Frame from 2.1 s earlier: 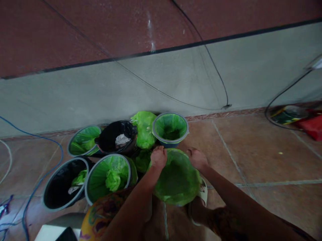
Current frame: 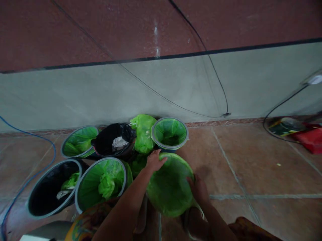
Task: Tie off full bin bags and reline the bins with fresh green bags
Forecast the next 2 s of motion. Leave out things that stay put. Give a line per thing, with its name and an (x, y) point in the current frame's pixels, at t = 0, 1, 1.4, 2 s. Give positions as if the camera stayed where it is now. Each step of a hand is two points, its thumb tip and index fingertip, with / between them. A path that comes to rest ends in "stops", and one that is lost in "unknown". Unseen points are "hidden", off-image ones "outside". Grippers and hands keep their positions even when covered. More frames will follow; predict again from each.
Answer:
left hand: (166, 158)/(161, 150) (163, 161)/(159, 147) (166, 159)/(162, 150) (163, 159)/(162, 158)
right hand: (189, 177)/(190, 176) (187, 166)/(186, 167) unknown

